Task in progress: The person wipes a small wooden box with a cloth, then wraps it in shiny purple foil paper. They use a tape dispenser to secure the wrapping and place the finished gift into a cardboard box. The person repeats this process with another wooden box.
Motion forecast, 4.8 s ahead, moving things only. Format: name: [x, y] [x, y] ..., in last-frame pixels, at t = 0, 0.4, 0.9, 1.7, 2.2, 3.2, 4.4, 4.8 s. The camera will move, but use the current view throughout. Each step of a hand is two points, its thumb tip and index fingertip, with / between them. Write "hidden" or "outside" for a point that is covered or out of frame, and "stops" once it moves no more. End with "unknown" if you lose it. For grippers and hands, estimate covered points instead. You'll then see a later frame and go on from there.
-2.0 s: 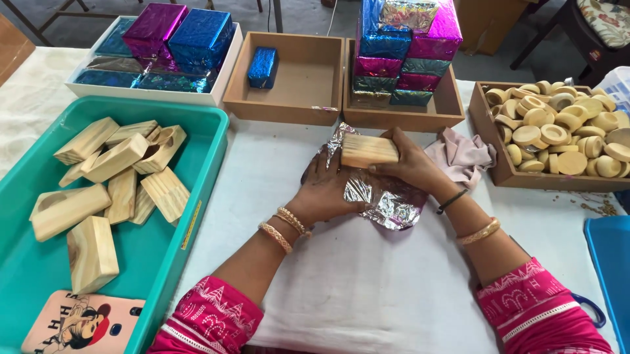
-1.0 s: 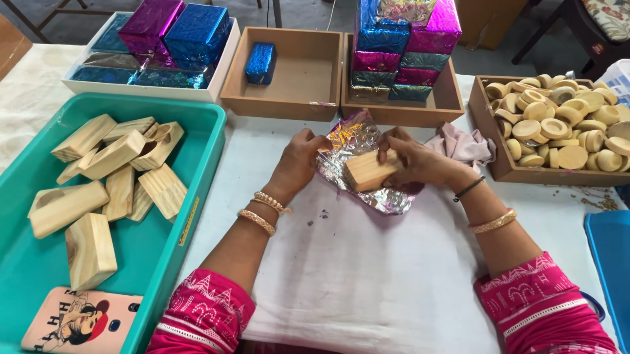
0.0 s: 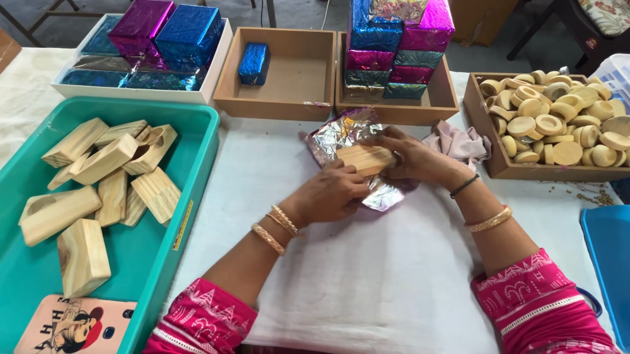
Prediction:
purple foil wrapping paper: [352, 143] [353, 152] [348, 151] [350, 156] [351, 153] [351, 158] [350, 148] [349, 158]
left hand: [357, 201]/[357, 196] [328, 201]/[328, 193] [315, 205]/[312, 195] [312, 196]/[312, 187] [333, 224]/[339, 198] [333, 163]/[327, 158] [345, 179]/[341, 169] [342, 163]/[334, 158]
right hand: [383, 178]/[360, 141] [380, 184]/[357, 144] [378, 187]/[356, 148] [376, 187]/[356, 148] [379, 184]/[362, 158] [368, 166]/[379, 161] [379, 181]/[361, 148] [380, 173]/[363, 152]

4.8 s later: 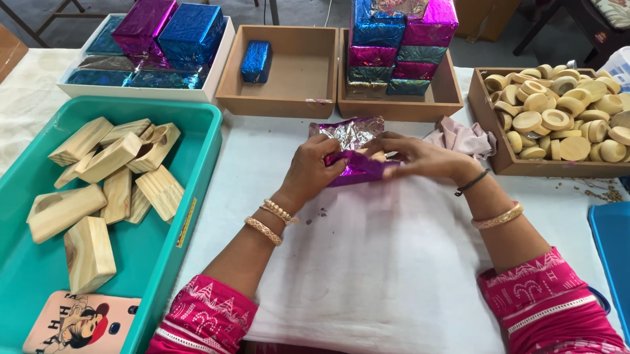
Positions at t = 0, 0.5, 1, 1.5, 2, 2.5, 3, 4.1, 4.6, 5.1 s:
purple foil wrapping paper: [351, 157] [352, 156] [358, 153] [354, 151] [350, 155] [350, 164] [355, 168] stops
left hand: [345, 163]/[336, 158] [346, 160]/[331, 155] [346, 154]/[341, 152] [356, 176]/[363, 163] [356, 178]/[361, 166] [355, 182]/[363, 166] [351, 186]/[354, 179] [346, 168]/[339, 165] [349, 168]/[344, 162] [346, 166]/[347, 160]
right hand: [383, 173]/[366, 151] [376, 162]/[381, 158] [373, 160]/[379, 155] [374, 146]/[384, 138] [356, 130]/[350, 116] [368, 151]/[365, 147] [372, 167]/[369, 162] [373, 167]/[376, 159] [371, 178]/[370, 160] [372, 173]/[371, 158]

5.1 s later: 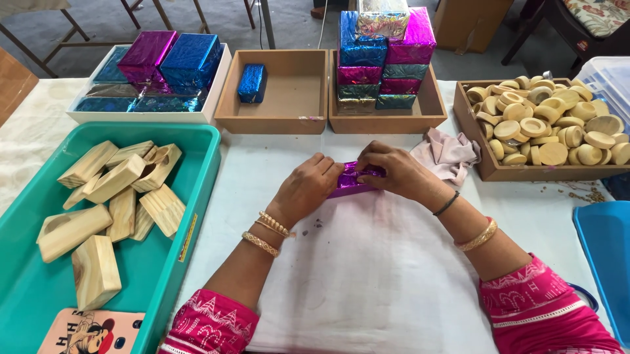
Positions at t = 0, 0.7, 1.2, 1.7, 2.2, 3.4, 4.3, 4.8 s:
left hand: [336, 176]/[337, 170] [332, 187]/[338, 181] [324, 189]/[323, 188] [340, 194]/[345, 181] [338, 193]/[343, 189] [340, 194]/[342, 182] [340, 196]/[341, 184] [337, 195]/[337, 189]
right hand: [362, 182]/[360, 167] [371, 180]/[363, 172] [375, 181]/[364, 174] [381, 183]/[376, 179] [365, 175]/[360, 164] [382, 150]/[389, 148] [377, 163]/[386, 150] [362, 191]/[353, 178]

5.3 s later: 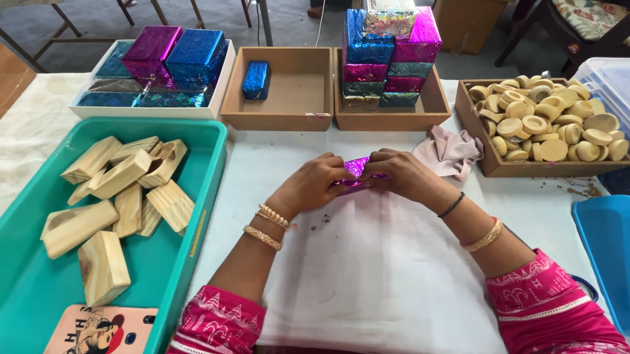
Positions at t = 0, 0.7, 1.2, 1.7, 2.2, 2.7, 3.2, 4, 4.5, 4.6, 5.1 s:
piece of clear tape: hidden hidden hidden hidden outside outside outside [470, 222] [354, 177] stops
left hand: [345, 185]/[353, 175] [340, 190]/[349, 183] [341, 189]/[350, 181] [341, 189]/[349, 181] [340, 191]/[349, 182] stops
right hand: [369, 186]/[361, 176] [431, 209]/[432, 202] outside outside outside outside outside [524, 255]/[533, 254] [356, 174]/[364, 176] [356, 176]/[364, 175] [356, 178]/[365, 170]

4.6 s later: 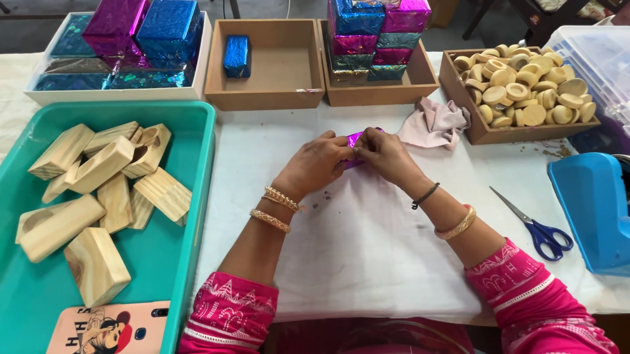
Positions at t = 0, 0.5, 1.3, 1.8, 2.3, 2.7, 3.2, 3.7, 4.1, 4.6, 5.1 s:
purple foil wrapping paper: [354, 148] [356, 146] [360, 146] [357, 141] [356, 141] [356, 120] [364, 99] [357, 126] [357, 132] stops
left hand: [343, 162]/[348, 161] [344, 160]/[349, 158] [345, 159]/[347, 149] [361, 159]/[348, 139] [361, 155]/[348, 131] [357, 142]/[341, 107] [363, 139]/[336, 104] [355, 126]/[336, 98] [361, 114]/[358, 102] [362, 112]/[359, 105] [360, 105]/[358, 102]
right hand: [357, 149]/[363, 148] [357, 151]/[365, 142] [377, 150]/[378, 140] [361, 158]/[364, 141] [363, 157]/[370, 141] [381, 122]/[390, 116] [366, 109]/[367, 88] [364, 132]/[357, 104] [364, 127]/[364, 105] [373, 106]/[379, 93] [369, 111]/[375, 97]

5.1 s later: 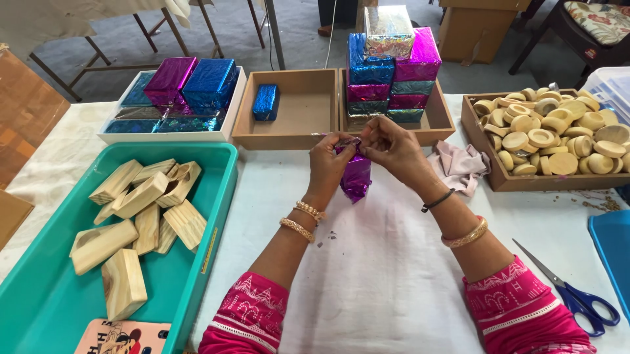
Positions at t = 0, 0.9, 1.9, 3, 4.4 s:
left hand: [356, 143]/[355, 141] [348, 152]/[341, 153] [350, 146]/[344, 129] [356, 152]/[356, 149] [357, 162]/[362, 148]
right hand: [361, 150]/[366, 137] [363, 154]/[354, 132] [363, 148]/[359, 139] [369, 153]/[372, 149] [514, 138]/[511, 125]

